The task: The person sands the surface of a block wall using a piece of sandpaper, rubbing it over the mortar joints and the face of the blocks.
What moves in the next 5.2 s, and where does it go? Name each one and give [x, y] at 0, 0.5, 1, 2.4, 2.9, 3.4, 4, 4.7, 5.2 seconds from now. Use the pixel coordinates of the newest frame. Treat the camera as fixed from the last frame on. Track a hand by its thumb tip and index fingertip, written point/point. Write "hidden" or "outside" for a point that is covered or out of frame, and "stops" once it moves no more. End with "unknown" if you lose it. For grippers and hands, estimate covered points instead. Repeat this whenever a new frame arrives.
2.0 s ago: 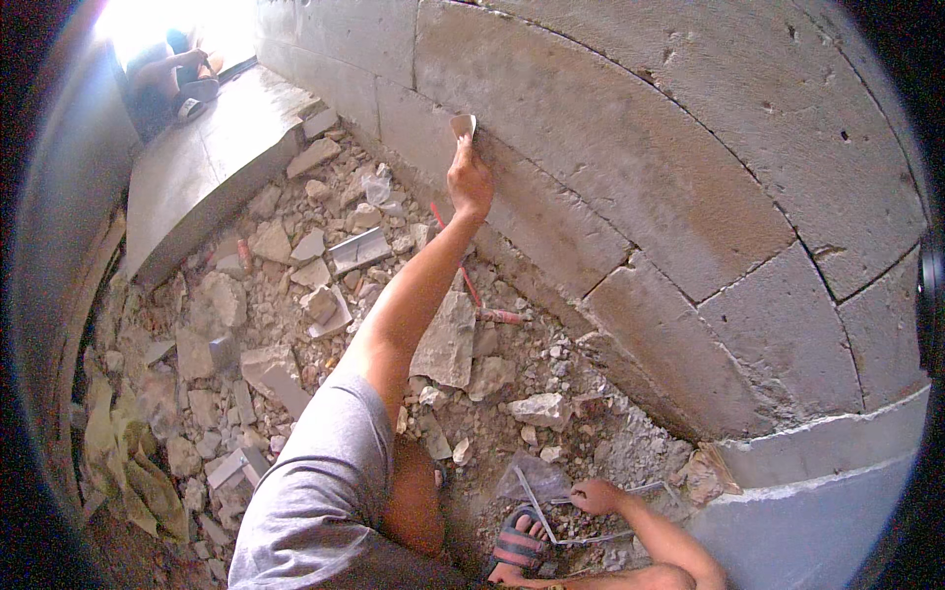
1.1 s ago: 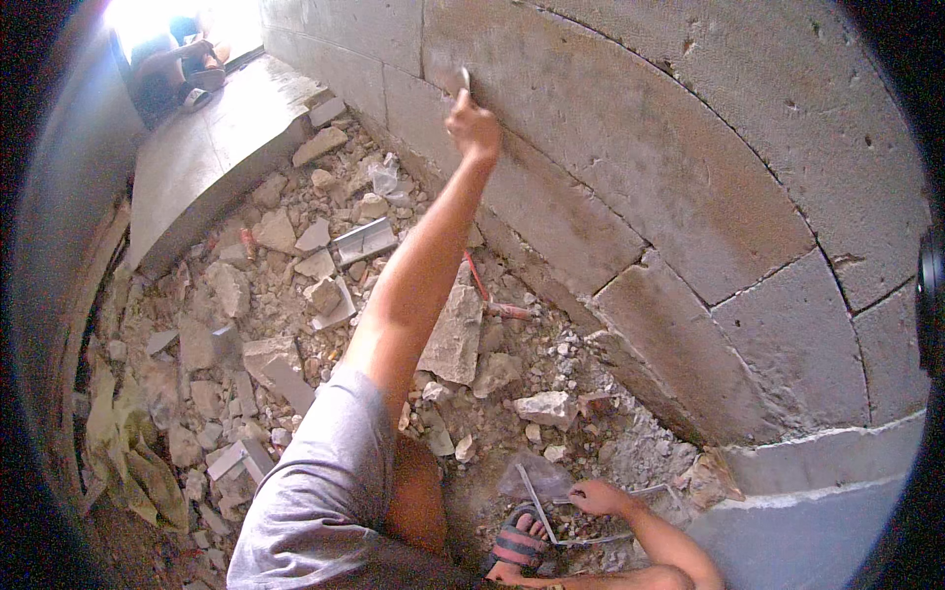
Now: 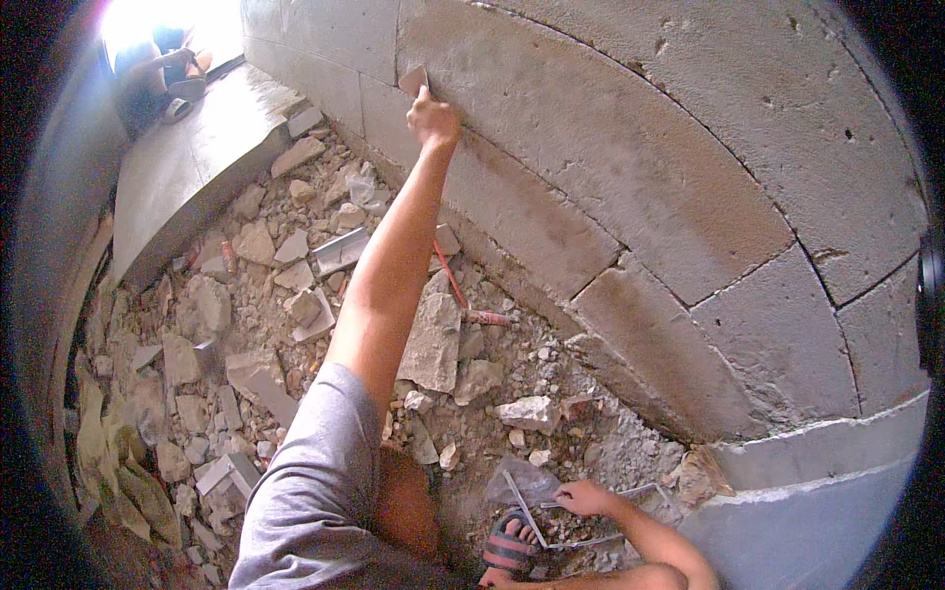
small piece of sandpaper: [413, 80] [407, 81] [407, 81] [452, 108] [484, 130] [441, 94] [447, 93] [449, 113] [441, 98]
left hand: [435, 105]/[427, 91] [424, 103]/[416, 90] [425, 107]/[416, 92] [465, 140]/[460, 115] [499, 154]/[486, 138] [453, 115]/[447, 105] [458, 115]/[452, 104] [459, 136]/[454, 120] [453, 119]/[444, 104]
right hand: [556, 501]/[554, 497] [554, 501]/[553, 498] [551, 498]/[550, 492] [557, 507]/[555, 505] [567, 516]/[564, 513] [565, 511]/[562, 508] stops

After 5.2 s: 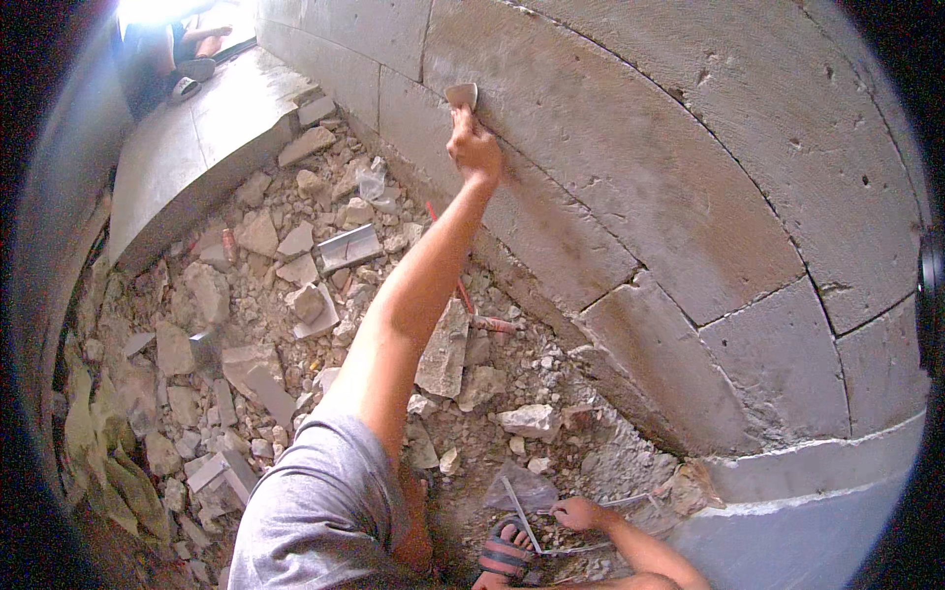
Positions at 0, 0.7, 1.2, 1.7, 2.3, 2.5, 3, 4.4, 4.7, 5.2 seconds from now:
small piece of sandpaper: [462, 97] [485, 91] [463, 68] [566, 47] [615, 122] [602, 110] [668, 181] [680, 299] [671, 287] [657, 171]
left hand: [473, 120]/[464, 104] [491, 119]/[487, 98] [470, 87]/[466, 71] [554, 84]/[563, 57] [586, 140]/[614, 120] [568, 125]/[593, 108] [635, 192]/[663, 175] [642, 304]/[675, 297] [632, 296]/[667, 290] [617, 177]/[652, 168]

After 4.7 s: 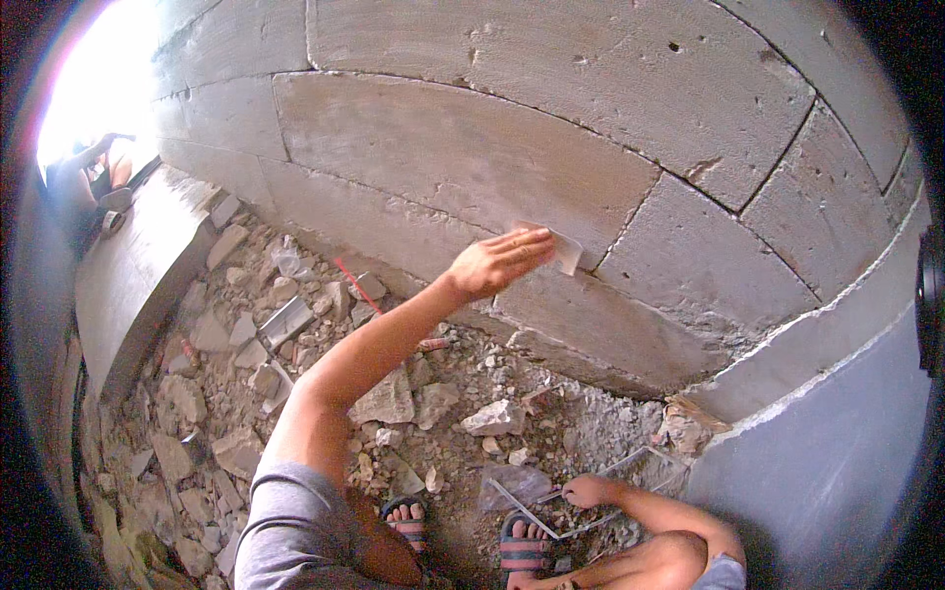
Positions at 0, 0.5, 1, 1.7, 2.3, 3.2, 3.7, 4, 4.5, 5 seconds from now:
small piece of sandpaper: [554, 248] [487, 153] [563, 161] [520, 120] [643, 216] [376, 89] [355, 110] [430, 91] [596, 233] [618, 259]
left hand: [521, 272]/[549, 252] [456, 175]/[479, 153] [530, 189]/[553, 166] [485, 148]/[509, 121] [613, 249]/[639, 230] [377, 118]/[379, 99] [365, 137]/[364, 124] [417, 128]/[429, 107] [566, 242]/[575, 229] [597, 253]/[600, 222]

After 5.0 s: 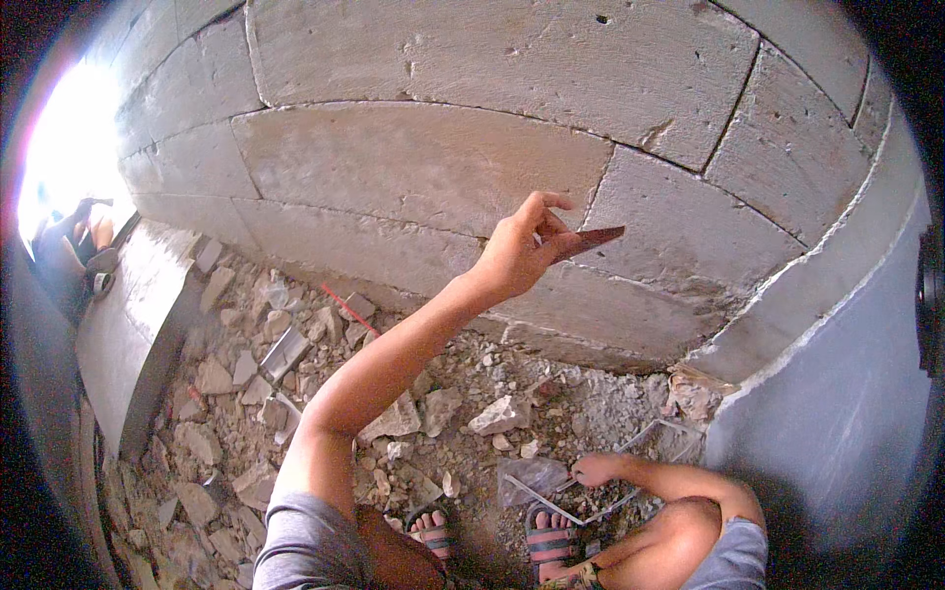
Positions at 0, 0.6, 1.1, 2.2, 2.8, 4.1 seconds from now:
small piece of sandpaper: [591, 240] [327, 139] [527, 153] [498, 157] [472, 156] [474, 122]
left hand: [568, 238]/[566, 207] [312, 148]/[297, 149] [509, 158]/[505, 148] [471, 174]/[462, 165] [447, 158]/[437, 150] [467, 158]/[468, 146]

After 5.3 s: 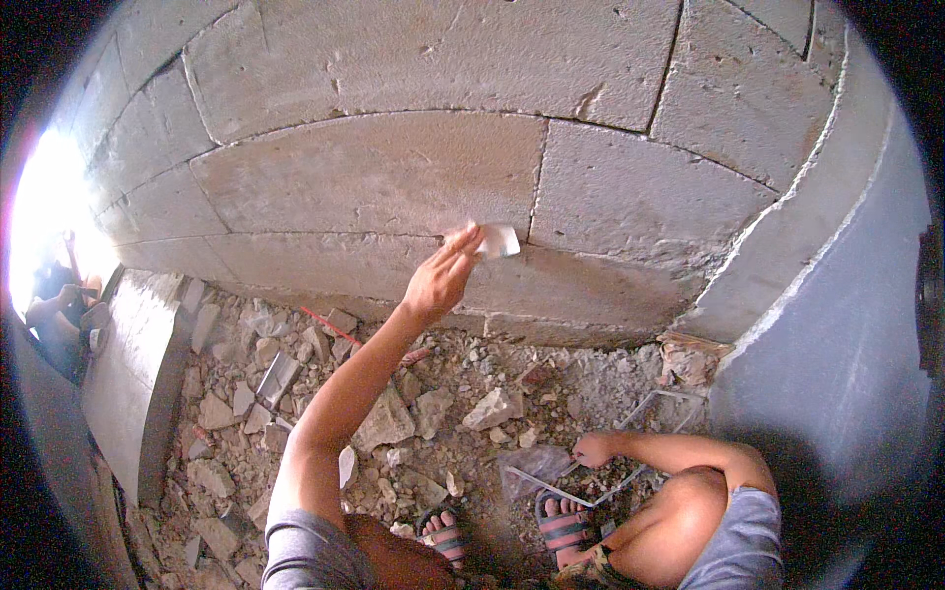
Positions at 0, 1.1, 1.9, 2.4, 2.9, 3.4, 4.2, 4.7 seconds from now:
small piece of sandpaper: [489, 240] [533, 380] [543, 190] [528, 224] [527, 228] [542, 210] stops
left hand: [463, 264]/[475, 251] [518, 364]/[508, 348] [415, 344]/[393, 349] [410, 339]/[397, 338] [407, 343]/[400, 342] [406, 340]/[398, 341] stops
right hand: [579, 463]/[581, 461] [537, 387]/[534, 368] [554, 228]/[531, 202] [558, 239]/[538, 214] [555, 245]/[534, 219] [556, 238]/[538, 208] [554, 231]/[538, 200] [550, 227]/[535, 195]

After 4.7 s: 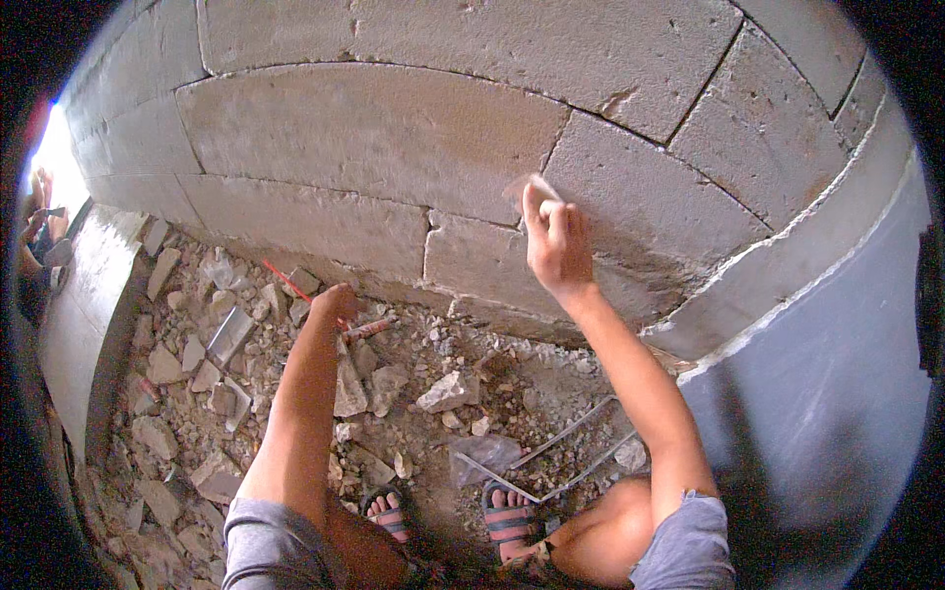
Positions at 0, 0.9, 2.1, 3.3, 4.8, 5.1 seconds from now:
small piece of sandpaper: [532, 193] [546, 159] [538, 192] [604, 110] [633, 98] [649, 102]
right hand: [539, 217]/[532, 182] [548, 192]/[545, 151] [543, 218]/[538, 181] [616, 146]/[603, 96] [613, 137]/[616, 121] [627, 136]/[633, 121]

